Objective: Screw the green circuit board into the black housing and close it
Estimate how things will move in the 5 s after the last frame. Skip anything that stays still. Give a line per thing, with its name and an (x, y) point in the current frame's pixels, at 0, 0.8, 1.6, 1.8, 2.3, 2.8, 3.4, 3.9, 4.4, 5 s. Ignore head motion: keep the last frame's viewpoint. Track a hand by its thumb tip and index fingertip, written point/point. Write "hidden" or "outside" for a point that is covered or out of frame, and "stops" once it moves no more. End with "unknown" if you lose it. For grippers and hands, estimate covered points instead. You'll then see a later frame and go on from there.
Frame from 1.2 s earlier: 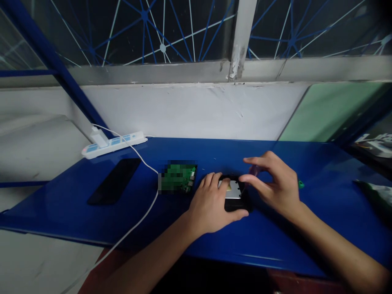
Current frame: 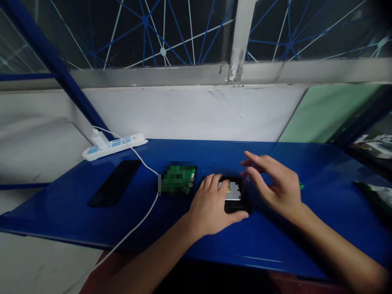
small screwdriver with clear and red handle: (247, 176) (249, 173) (230, 169) (227, 170) (226, 169) (227, 168) (242, 169) (240, 172) stops
left hand: (248, 216)/(231, 183) (248, 216)/(230, 183) (237, 227)/(230, 195) (234, 226)/(226, 195) (229, 225)/(220, 195) (228, 223)/(220, 193) (229, 215)/(222, 186) (230, 214)/(223, 188) (230, 215)/(223, 195) (231, 214)/(224, 196)
right hand: (251, 171)/(245, 153) (247, 169)/(244, 157) (238, 169)/(241, 163) (237, 169)/(241, 163) (235, 169)/(239, 163) (234, 168)/(239, 162) (249, 159)/(251, 152) (246, 161)/(248, 153) stops

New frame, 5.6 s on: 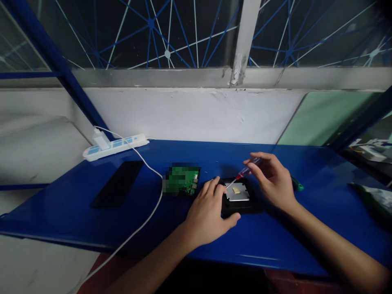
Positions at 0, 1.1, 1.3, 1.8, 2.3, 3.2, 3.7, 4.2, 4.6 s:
right hand: (250, 166)/(251, 156) (250, 164)/(250, 154) (251, 164)/(251, 154) (250, 165)/(250, 155) (237, 171)/(229, 159) (234, 172)/(231, 160) (234, 173)/(232, 160) (232, 173)/(231, 156) (241, 171)/(235, 147)

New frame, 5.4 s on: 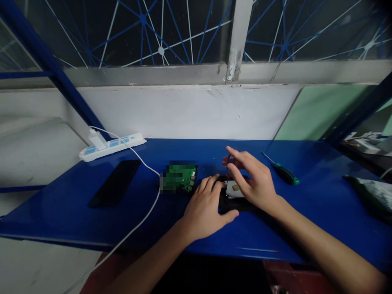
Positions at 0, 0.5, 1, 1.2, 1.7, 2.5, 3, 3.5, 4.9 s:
small screwdriver with clear and red handle: (231, 168) (230, 169) (233, 169) (234, 168) (232, 167) (230, 169) (229, 170) (231, 170) (245, 159)
right hand: (232, 168)/(227, 149) (236, 165)/(229, 146) (236, 165)/(230, 145) (226, 171)/(226, 156) (228, 169)/(226, 152) (232, 168)/(225, 153) (228, 167)/(224, 155) (227, 170)/(227, 158) (243, 157)/(242, 149)

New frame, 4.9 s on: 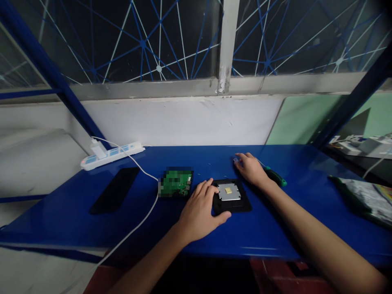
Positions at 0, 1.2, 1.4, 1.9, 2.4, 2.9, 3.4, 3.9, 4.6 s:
black cover with silver metal plate: (230, 195) (241, 197) (249, 197) (260, 193) (256, 193) stops
green circuit board: (176, 182) (176, 182) (176, 182) (176, 182) (177, 183) (186, 194) (208, 198) (220, 190) (221, 192)
black housing tray: (176, 185) (176, 185) (176, 185) (176, 185) (178, 185) (186, 196) (208, 200) (220, 193) (221, 194)
left hand: (227, 214)/(219, 195) (237, 217)/(230, 198) (248, 218)/(239, 198) (259, 211)/(247, 192) (188, 203)/(186, 194) (195, 214)/(204, 208) (216, 221)/(227, 220) (240, 221)/(241, 212) (219, 216)/(214, 174)
right hand: (236, 162)/(235, 154) (255, 155)/(252, 154) (256, 154)/(253, 154) (257, 154)/(254, 154) (254, 155)/(252, 157) (253, 156)/(251, 155) (252, 156)/(250, 154) (252, 157)/(250, 154) (240, 214)/(233, 186)

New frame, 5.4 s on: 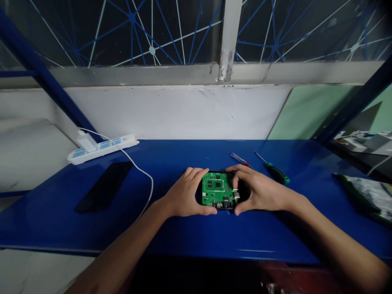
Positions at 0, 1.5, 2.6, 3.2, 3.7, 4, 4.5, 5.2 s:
green circuit board: (219, 189) (218, 188) (220, 180) (220, 181) (218, 176) (218, 175) (218, 175) (231, 174)
left hand: (215, 213)/(211, 171) (213, 212)/(208, 169) (215, 210)/(207, 162) (213, 203)/(208, 156) (212, 197)/(207, 156) (211, 194)/(209, 157) (211, 196)/(209, 156) (226, 191)/(238, 155)
right hand: (236, 215)/(238, 192) (237, 199)/(228, 179) (239, 186)/(232, 160) (239, 188)/(232, 161) (229, 201)/(230, 153) (230, 195)/(229, 152) (230, 196)/(230, 152) (231, 194)/(239, 147)

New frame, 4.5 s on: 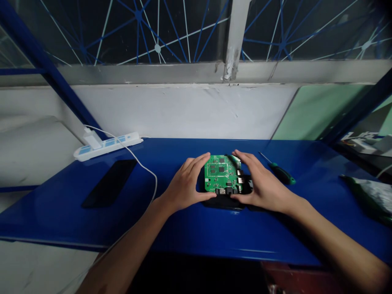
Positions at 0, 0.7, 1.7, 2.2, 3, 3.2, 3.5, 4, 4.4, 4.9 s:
green circuit board: (222, 174) (236, 173) (224, 168) (224, 174) (223, 175) (224, 175) (223, 175) (224, 174) (230, 175) (230, 176)
left hand: (215, 195)/(213, 155) (230, 190)/(243, 154) (223, 190)/(208, 143) (213, 192)/(216, 151) (213, 194)/(216, 155) (213, 195)/(216, 156) (213, 194)/(216, 157) (217, 194)/(221, 155) (226, 194)/(242, 157) (238, 206)/(224, 144)
right hand: (234, 195)/(235, 151) (236, 193)/(245, 146) (231, 194)/(243, 145) (235, 196)/(239, 148) (235, 197)/(241, 146) (235, 197)/(240, 147) (235, 197)/(240, 147) (234, 196)/(240, 147) (233, 195)/(240, 147) (233, 209)/(240, 147)

